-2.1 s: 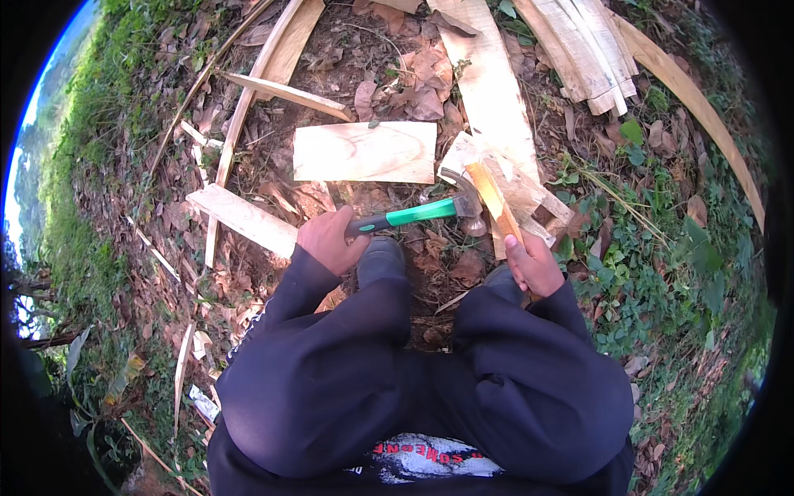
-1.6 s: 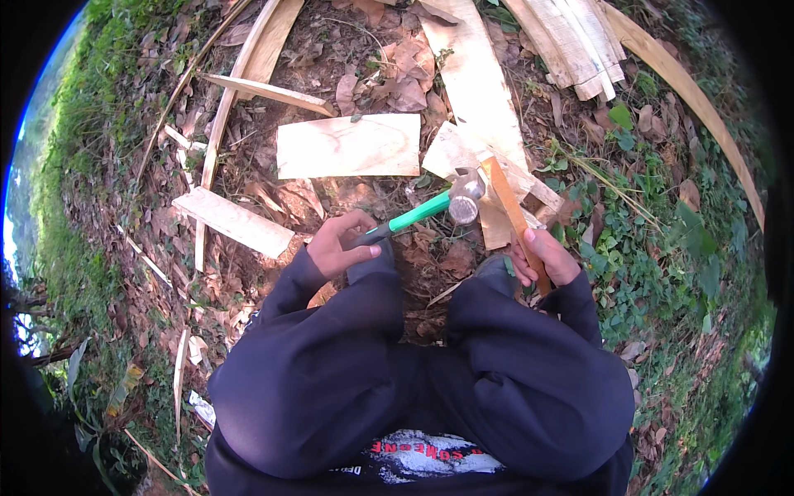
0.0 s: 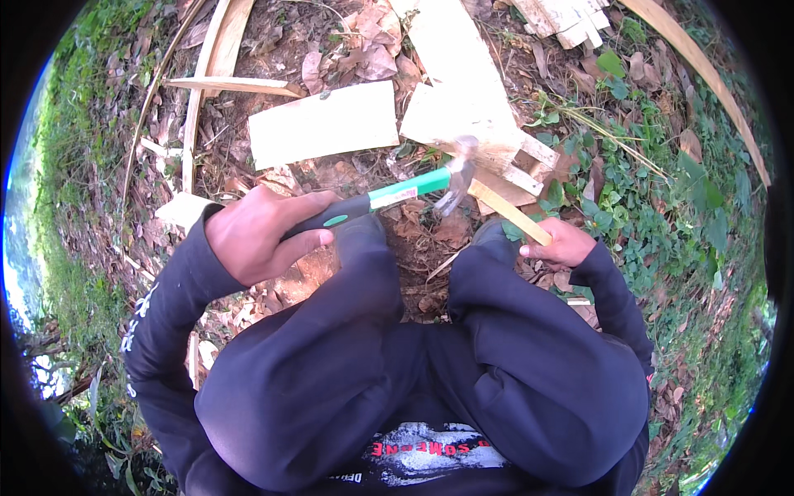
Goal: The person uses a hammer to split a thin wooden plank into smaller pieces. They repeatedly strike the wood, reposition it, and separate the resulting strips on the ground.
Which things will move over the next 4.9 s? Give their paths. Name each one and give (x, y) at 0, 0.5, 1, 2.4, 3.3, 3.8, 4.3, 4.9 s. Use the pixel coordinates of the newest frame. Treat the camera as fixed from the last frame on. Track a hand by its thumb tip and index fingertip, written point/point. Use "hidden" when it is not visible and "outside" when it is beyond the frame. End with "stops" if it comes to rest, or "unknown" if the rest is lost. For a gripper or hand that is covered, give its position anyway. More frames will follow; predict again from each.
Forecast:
claw hammer with green and black handle: (382, 198) (398, 219) (396, 197) (353, 171) (306, 163) (322, 146) (332, 150) (327, 118)
long narrow wooden plank: (514, 216) (509, 198) (502, 180) (514, 184) (481, 187) (482, 168) (509, 159) (540, 194)
left hand: (321, 232)/(339, 206) (357, 240)/(370, 271) (370, 223)/(377, 253) (353, 206)/(336, 201) (404, 172)/(418, 187) (340, 166)/(326, 150) (333, 196)/(331, 185) (349, 116)/(355, 116)
right hand: (524, 252)/(539, 255) (511, 225)/(519, 217) (503, 201)/(515, 197) (509, 213)/(515, 208) (486, 222)/(493, 214) (486, 195)/(501, 179) (498, 160)/(506, 140) (480, 108)/(488, 104)

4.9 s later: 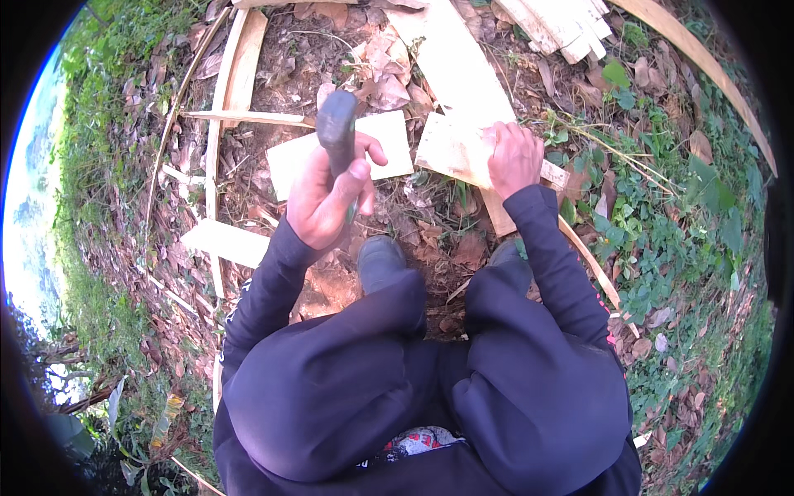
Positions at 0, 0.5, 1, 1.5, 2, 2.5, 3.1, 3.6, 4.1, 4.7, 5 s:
claw hammer with green and black handle: (341, 167) (409, 95) (433, 69) (443, 114) (366, 99) (365, 103) (362, 98) (367, 103) (366, 98) (348, 132) (348, 141)
long narrow wooden plank: (552, 213) (562, 227) (566, 215) (566, 217) (531, 192) (538, 203) (529, 212) (529, 211) (538, 188) (529, 186) (529, 183)
left hand: (362, 160)/(368, 157) (403, 17)/(404, 39) (470, 58)/(463, 88) (429, 103)/(451, 116) (301, 27)/(299, 37) (304, 57)/(283, 73) (327, 56)/(318, 61) (336, 73)/(333, 72) (345, 91)/(326, 80) (329, 146)/(298, 137) (332, 157)/(301, 155)
right hand: (490, 132)/(497, 126) (491, 129)/(497, 129) (485, 142)/(493, 135) (486, 139)/(494, 130) (541, 174)/(550, 163) (602, 233)/(600, 237) (597, 237)/(597, 236) (594, 239)/(595, 238) (600, 233)/(599, 227) (594, 225)/(592, 218) (591, 214)/(589, 217)

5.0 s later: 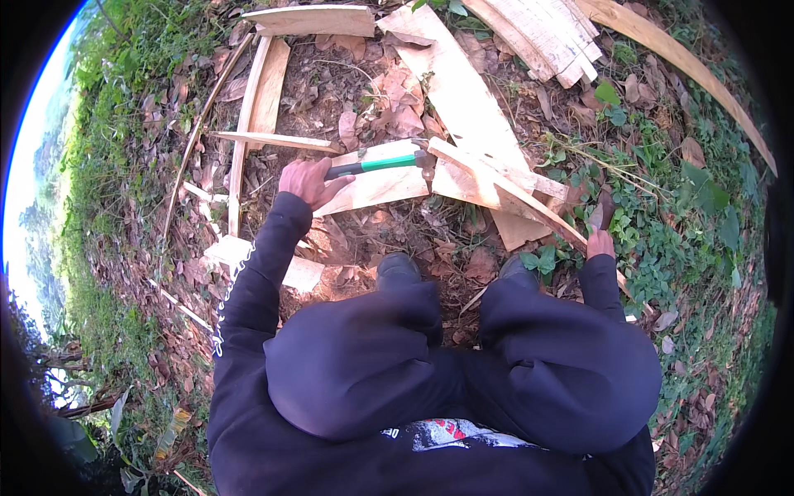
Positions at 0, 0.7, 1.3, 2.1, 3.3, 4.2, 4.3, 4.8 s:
claw hammer with green and black handle: (370, 166) (375, 201) (389, 221) (384, 232) (331, 228) stops
long narrow wooden plank: (533, 203) (530, 200) (523, 206) (508, 219) (484, 213) stops
left hand: (354, 181)/(325, 179) (375, 220)/(355, 230) (397, 244)/(391, 262) (379, 254)/(380, 271) (356, 253)/(358, 263) (369, 250)/(365, 254) stops
right hand: (593, 229)/(591, 232) (586, 229)/(585, 226) (581, 224)/(583, 235) (566, 273)/(582, 265) (539, 261)/(539, 286) (536, 268)/(541, 283) (532, 276)/(538, 272) (537, 264)/(539, 286)

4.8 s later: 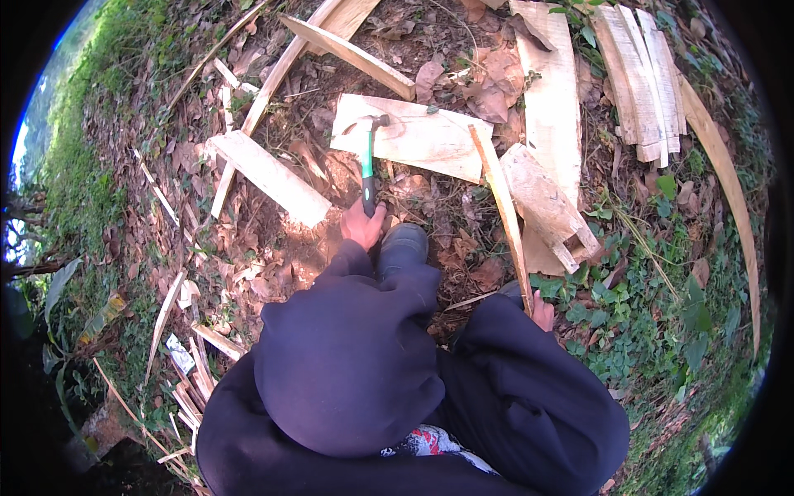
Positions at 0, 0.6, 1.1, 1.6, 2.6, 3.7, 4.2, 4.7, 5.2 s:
claw hammer with green and black handle: (367, 167) (366, 166) (382, 163) (387, 179) stops
long narrow wooden plank: (510, 223) (502, 222) (509, 234) (571, 221) (627, 243) (602, 260) stops
left hand: (384, 205)/(378, 208) (379, 205)/(373, 207) (392, 203)/(380, 206) (427, 183)/(436, 176) (503, 145)/(509, 124) (463, 234)/(462, 228) (468, 242)/(467, 238) (464, 249)/(464, 243) (463, 249)/(465, 241)
right hand: (535, 294)/(524, 313) (535, 289)/(519, 310) (526, 315)/(517, 325) (560, 323)/(549, 326) (594, 314)/(591, 325) (549, 250)/(556, 251) (541, 253)/(562, 241) (540, 251)/(558, 238) (554, 254)/(563, 250)

